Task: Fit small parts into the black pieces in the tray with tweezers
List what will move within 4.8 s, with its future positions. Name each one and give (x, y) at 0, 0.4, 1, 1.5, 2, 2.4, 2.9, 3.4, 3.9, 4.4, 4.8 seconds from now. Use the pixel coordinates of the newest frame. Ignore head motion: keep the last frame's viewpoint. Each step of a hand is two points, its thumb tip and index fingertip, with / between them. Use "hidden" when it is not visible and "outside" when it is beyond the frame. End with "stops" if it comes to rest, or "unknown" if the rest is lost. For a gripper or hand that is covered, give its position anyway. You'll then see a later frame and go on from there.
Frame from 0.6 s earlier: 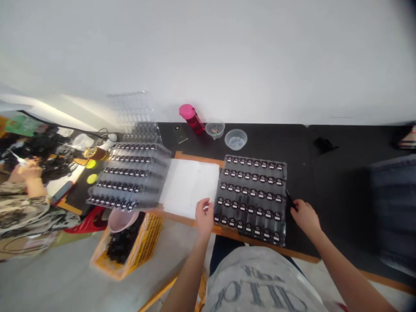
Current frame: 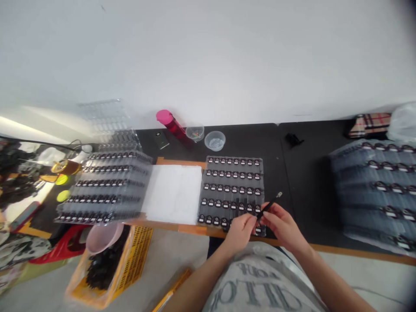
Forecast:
black tweezers: (267, 207) (267, 209) (249, 225) (252, 221) (250, 225) (251, 226) (255, 228) (259, 225) (254, 219) (256, 209) (242, 190)
handful of small metal parts: hidden hidden hidden hidden hidden hidden hidden hidden hidden (210, 143) (213, 168)
left hand: (254, 217)/(257, 229) (254, 222)/(258, 231) (248, 228)/(247, 241) (215, 142)/(217, 141) (219, 149)/(221, 142) (218, 147)/(221, 145) (218, 144)/(218, 143) unknown
right hand: (264, 212)/(263, 208) (262, 213)/(261, 210) (263, 219)/(254, 216) (255, 224)/(249, 218) (252, 231)/(248, 221) (252, 231)/(248, 222) (255, 232)/(251, 223) (258, 228)/(253, 220) (257, 225)/(253, 216) (255, 217)/(255, 206) (246, 195)/(242, 185)

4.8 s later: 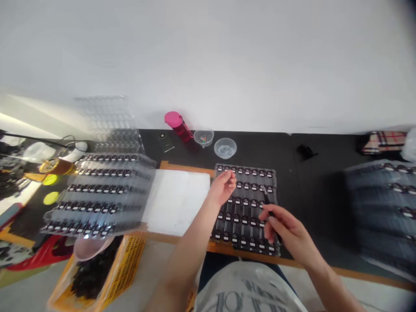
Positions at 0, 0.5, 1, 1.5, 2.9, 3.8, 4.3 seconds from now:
black tweezers: (271, 214) (294, 219) (295, 232) (289, 233) (257, 187) stops
handful of small metal parts: (229, 181) (236, 214) (241, 219) (244, 223) hidden hidden hidden
left hand: (231, 172)/(231, 173) (235, 200)/(236, 202) (240, 210)/(241, 210) (241, 211)/(245, 214) (233, 192)/(235, 196) (239, 191)/(241, 188) (239, 192)/(240, 188)
right hand: (273, 218)/(267, 205) (287, 216)/(276, 210) (275, 229)/(270, 227) (272, 231)/(266, 229) (251, 186)/(251, 185) (249, 185)/(247, 184) (249, 186)/(247, 185)

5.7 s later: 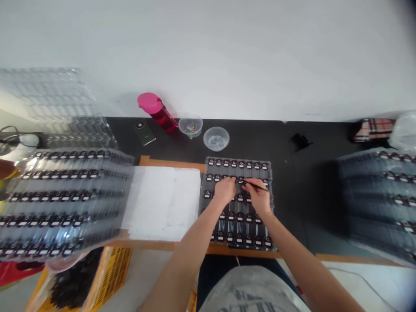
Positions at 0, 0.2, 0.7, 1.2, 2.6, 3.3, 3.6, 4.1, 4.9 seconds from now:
black tweezers: (254, 185) (269, 192) (266, 199) (256, 204) (250, 207) (247, 206) (247, 205) (248, 206) (243, 181)
left hand: (234, 185)/(236, 180) (234, 184)/(236, 180) (222, 181)/(238, 191) (221, 184)/(240, 192) (220, 187)/(238, 196) (222, 187)/(239, 196) (223, 187)/(238, 197) (223, 188)/(238, 198) (226, 185)/(228, 182)
right hand: (248, 184)/(246, 182) (262, 190)/(260, 187) (257, 199)/(255, 197) (247, 204)/(242, 203) (242, 208)/(236, 207) (242, 207)/(235, 205) (242, 206)/(236, 204) (242, 206)/(237, 206) (237, 180)/(235, 179)

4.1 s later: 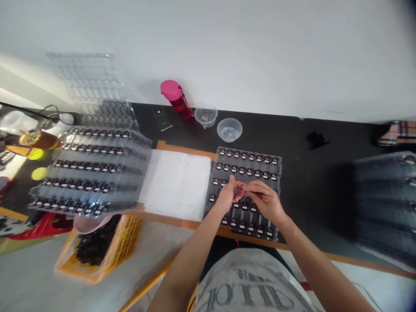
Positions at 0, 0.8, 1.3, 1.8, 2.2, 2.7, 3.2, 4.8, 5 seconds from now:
black tweezers: (255, 192) (251, 172) (250, 171) (250, 171) (249, 172) (262, 177) (253, 185) (249, 170) (244, 167)
handful of small metal parts: (237, 191) hidden hidden hidden hidden hidden (230, 181) hidden hidden
left hand: (232, 175)/(245, 187) (234, 174)/(236, 172) (233, 177)/(236, 171) (234, 175)/(235, 169) (234, 174)/(237, 170) (229, 164)/(235, 168) (221, 166)/(236, 172) (226, 173)/(229, 175) (227, 173)/(228, 171)
right hand: (249, 192)/(244, 191) (245, 171)/(244, 170) (244, 170)/(242, 170) (243, 170)/(242, 170) (243, 171)/(241, 170) (254, 176)/(253, 174) (244, 184)/(240, 182) (242, 169)/(241, 168) (237, 166)/(237, 166)

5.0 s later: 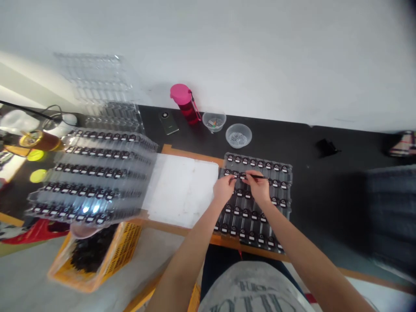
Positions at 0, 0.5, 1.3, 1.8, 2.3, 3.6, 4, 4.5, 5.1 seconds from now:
black tweezers: (255, 175) (252, 174) (252, 175) (251, 176) (261, 180) (285, 196) (274, 200) (264, 203) (260, 203)
left hand: (236, 180)/(237, 178) (235, 182)/(236, 175) (235, 180)/(238, 174) (235, 180)/(237, 175) (236, 179)/(237, 175) (237, 177)/(237, 173) (227, 176)/(242, 178) (229, 182)/(244, 184) (227, 183)/(242, 186)
right hand: (248, 174)/(247, 173) (246, 174)/(245, 173) (245, 174)/(244, 173) (245, 175)/(244, 174) (253, 179)/(252, 177) (277, 193)/(275, 190) (265, 200)/(263, 197) (256, 202)/(252, 200) (253, 202)/(248, 200)

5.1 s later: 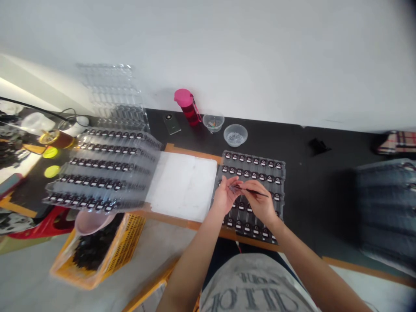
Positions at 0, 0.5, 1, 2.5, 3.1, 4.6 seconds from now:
black tweezers: (252, 191) (251, 191) (247, 190) (236, 166) (233, 166) (261, 185)
left hand: (224, 176)/(237, 178) (221, 177)/(235, 178) (221, 175)/(234, 177) (224, 168)/(223, 168) stops
right hand: (245, 190)/(241, 188) (242, 189)/(237, 187) (240, 189)/(235, 187) (231, 167)/(230, 167) (230, 167)/(228, 167) (252, 183)/(251, 182)

